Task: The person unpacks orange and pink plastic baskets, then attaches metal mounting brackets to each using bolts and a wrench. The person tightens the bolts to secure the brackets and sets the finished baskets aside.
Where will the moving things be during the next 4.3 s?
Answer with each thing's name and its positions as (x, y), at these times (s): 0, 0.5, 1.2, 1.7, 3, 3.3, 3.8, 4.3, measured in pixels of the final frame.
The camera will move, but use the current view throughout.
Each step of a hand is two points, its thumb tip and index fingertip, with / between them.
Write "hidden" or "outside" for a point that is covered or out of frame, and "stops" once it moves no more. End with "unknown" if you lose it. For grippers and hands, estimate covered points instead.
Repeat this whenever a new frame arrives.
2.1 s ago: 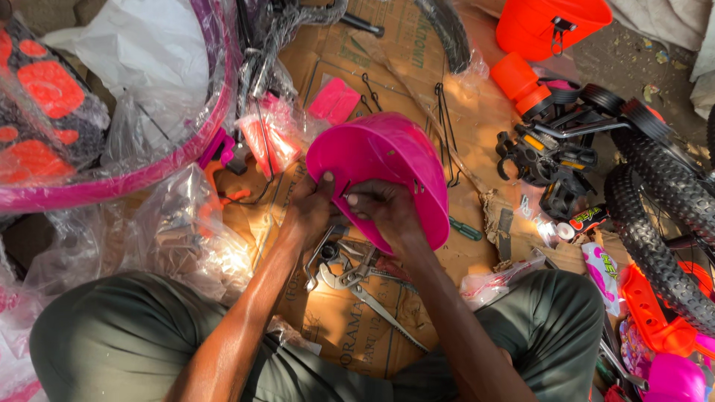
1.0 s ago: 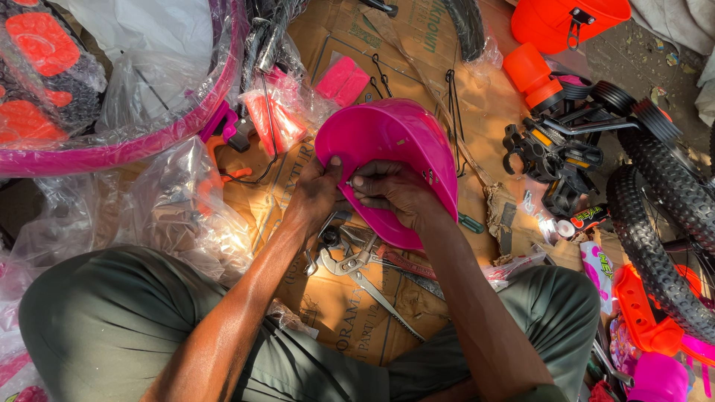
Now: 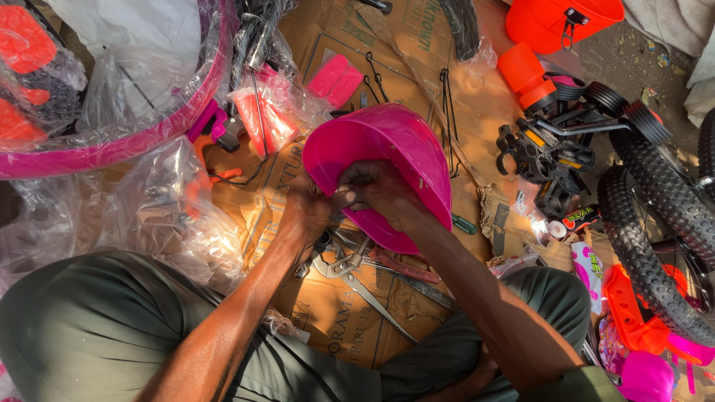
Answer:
pink plastic basket: (380, 171) (382, 170) (390, 166) (332, 116) (289, 56) (333, 90) (361, 149) (356, 133)
small silver bolt: hidden hidden (351, 183) (295, 137) (268, 109) (302, 126) (337, 165) hidden
small silver bolt: hidden hidden hidden hidden hidden hidden (446, 184) (377, 188)
left hand: (350, 198)/(345, 173) (353, 205)/(352, 177) (353, 202)/(355, 163) (298, 146)/(300, 141) (285, 123)/(262, 94) (313, 140)/(299, 108) (336, 170)/(332, 158) (336, 159)/(332, 150)
right hand: (345, 193)/(343, 186) (342, 193)/(357, 183) (361, 192)/(362, 192) (439, 194)/(434, 197) (343, 148)/(361, 137) (377, 159)/(407, 141) (462, 171)/(453, 168) (389, 196)/(388, 184)

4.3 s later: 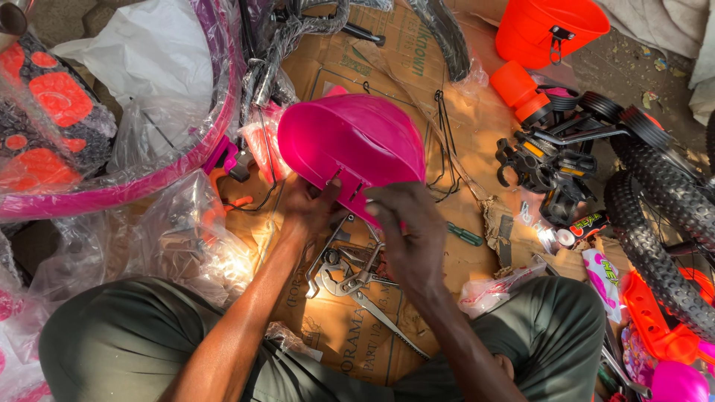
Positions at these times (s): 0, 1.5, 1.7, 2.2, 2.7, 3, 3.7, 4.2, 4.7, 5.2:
pink plastic basket: (352, 154) (359, 153) (353, 151) (355, 148) (354, 154) (369, 154) (372, 163) stops
small silver bolt: (369, 201) (354, 195) (355, 197) hidden hidden hidden (360, 203) (362, 204) (362, 207) hidden
left hand: (335, 179)/(332, 172) (344, 185)/(347, 193) (349, 191)/(350, 197) (353, 197)/(348, 220) (332, 179)/(340, 187) (347, 189)/(348, 191) (342, 192)/(342, 176) (361, 209)/(356, 191) (365, 214)/(358, 191) (366, 210)/(364, 198)
right hand: (380, 207)/(378, 197) (357, 203)/(350, 194) (356, 207)/(349, 197) (360, 211)/(357, 208) (364, 229)/(362, 222) (371, 212)/(376, 207) (362, 204)/(360, 199) (364, 201)/(366, 196) (366, 204)/(365, 202) (366, 208)/(362, 204)

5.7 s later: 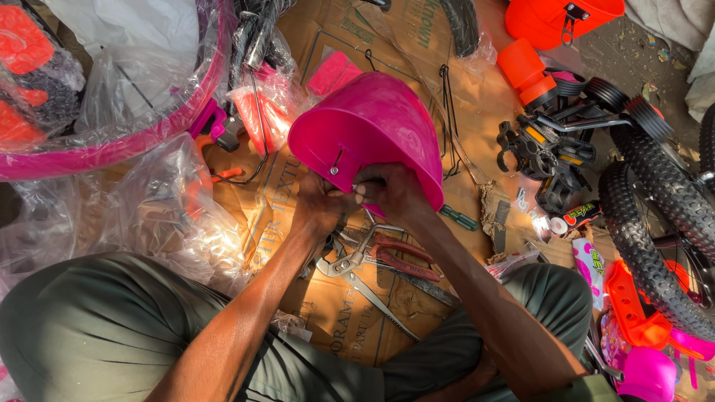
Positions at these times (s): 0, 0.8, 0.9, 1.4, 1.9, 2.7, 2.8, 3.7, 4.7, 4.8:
left hand: (359, 198)/(355, 183) (359, 201)/(355, 183) (366, 199)/(356, 175) (363, 192)/(351, 173) (362, 191)/(352, 173) (362, 189)/(346, 157) (362, 187)/(345, 158) (353, 186)/(341, 157) (334, 159)/(349, 159) (342, 164)/(349, 156)
right hand: (359, 195)/(354, 189) (361, 189)/(359, 183) (361, 188)/(360, 182) (358, 185)/(358, 181) (359, 186)/(360, 183) (352, 184)/(352, 180) (354, 186)/(353, 181) (353, 185)/(358, 172) (433, 182)/(474, 159) (429, 179)/(452, 152)

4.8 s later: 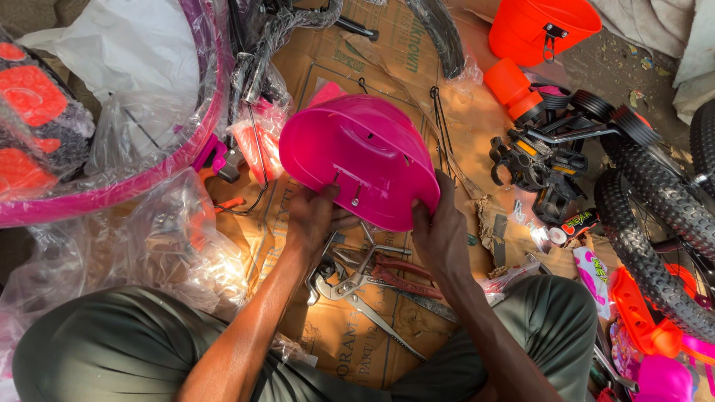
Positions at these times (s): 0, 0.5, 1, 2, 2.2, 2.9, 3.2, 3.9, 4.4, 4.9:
pink plastic basket: (360, 160) (373, 157) (380, 130) (293, 132) (289, 147) (304, 172) (309, 170) (306, 174) stops
black metal mounting bracket: hidden hidden hidden hidden hidden (373, 145) (396, 181) (338, 169) (321, 167) (320, 169)
small silver bolt: hidden hidden hidden (254, 118) (257, 130) (300, 149) (305, 148) stops
small silver bolt: (354, 202) (368, 200) (344, 190) (272, 163) (275, 173) (299, 189) (303, 186) (311, 188) stops
left hand: (332, 184)/(338, 176) (347, 178)/(356, 186) (407, 208)/(400, 205) (214, 91)/(262, 91) (213, 101)/(261, 104) (279, 112)/(293, 159) (281, 112)/(302, 158) (291, 116)/(300, 156) (286, 113)/(298, 157) (309, 167)/(309, 170)
right hand: (414, 193)/(433, 166) (435, 186)/(442, 167) (449, 78)/(448, 77) (369, 152)/(364, 142) (349, 156)/(340, 135) (363, 151)/(376, 133) (403, 183)/(416, 145) (339, 164)/(351, 150) (326, 163)/(327, 158) (323, 162)/(327, 160)

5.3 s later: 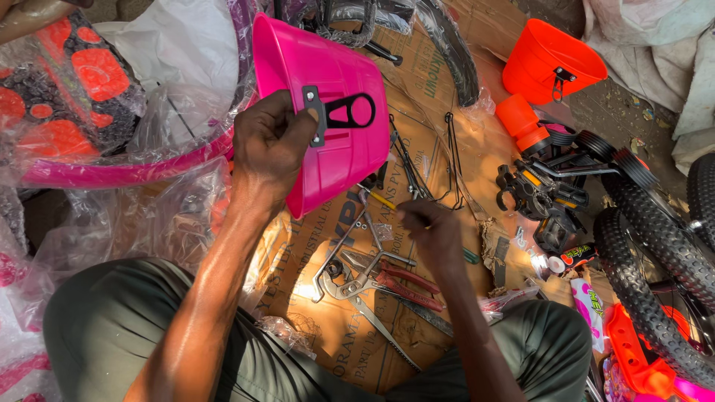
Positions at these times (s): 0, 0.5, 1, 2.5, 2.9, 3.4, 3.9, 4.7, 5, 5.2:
pink plastic basket: (322, 112) (337, 147) (336, 146) (327, 145) (328, 148) (334, 141) (343, 141) (342, 142) (336, 140) (336, 139)
black metal mounting bracket: (333, 114) (381, 174) (382, 173) hidden hidden (378, 159) (389, 165) (383, 156) (378, 150) (378, 149)
small silver bolt: (311, 95) (369, 149) (370, 149) hidden hidden hidden hidden hidden hidden hidden
small silver bolt: (316, 140) hidden hidden hidden hidden hidden (365, 171) (369, 167) hidden hidden
small silver nut: hidden hidden (421, 182) (364, 145) (367, 152) (376, 141) (380, 140) stops
small silver nut: hidden hidden hidden hidden hidden hidden hidden (388, 164) (368, 166) (368, 165)
left hand: (310, 115)/(316, 126) (360, 164)/(354, 166) (360, 163)/(355, 172) (357, 166)/(356, 166) (362, 169)/(364, 161) (370, 174)/(360, 158) (363, 182)/(349, 181) (368, 178)/(365, 174) stops
right hand: (400, 211)/(395, 207) (370, 230)/(363, 221) (420, 186)/(423, 178) (373, 168)/(371, 145) (377, 164)/(373, 154) (403, 129)/(399, 142) (368, 231)/(371, 229) (396, 178)/(399, 164) (373, 175)/(372, 161) (375, 175)/(374, 161)

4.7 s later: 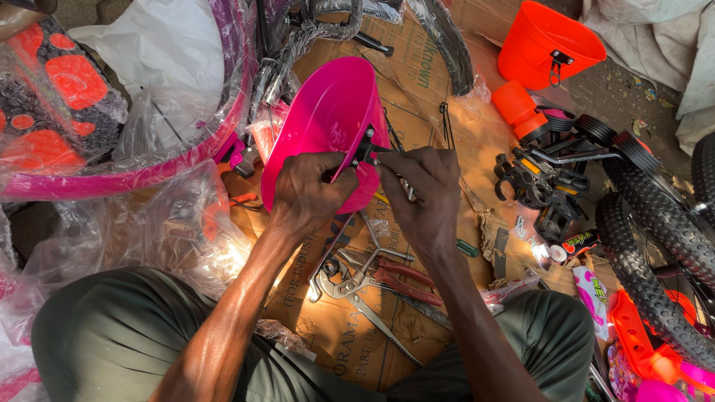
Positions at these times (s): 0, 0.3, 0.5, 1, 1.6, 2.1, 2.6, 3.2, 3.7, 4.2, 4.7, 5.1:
small silver nut: (374, 157) (354, 161) (355, 160) (354, 162) hidden hidden (352, 159) (355, 157) (355, 157) (358, 160) stops
left hand: (355, 173)/(353, 169) (349, 173)/(353, 165) (351, 173)/(352, 167) (351, 172)/(347, 172) (350, 171)/(337, 183) (351, 173)/(340, 181) (351, 168)/(346, 169) (354, 166)/(344, 172) (357, 174)/(341, 179) (355, 178)/(357, 171) stops
right hand: (383, 172)/(385, 158) (360, 170)/(358, 155) (362, 170)/(360, 156) (363, 170)/(360, 157) (421, 190)/(421, 186) (405, 196)/(406, 189) (359, 164)/(357, 153) (361, 161)/(364, 157) (363, 178)/(366, 163) (363, 163)/(367, 154) (369, 168)/(369, 156) (363, 169)/(364, 149)

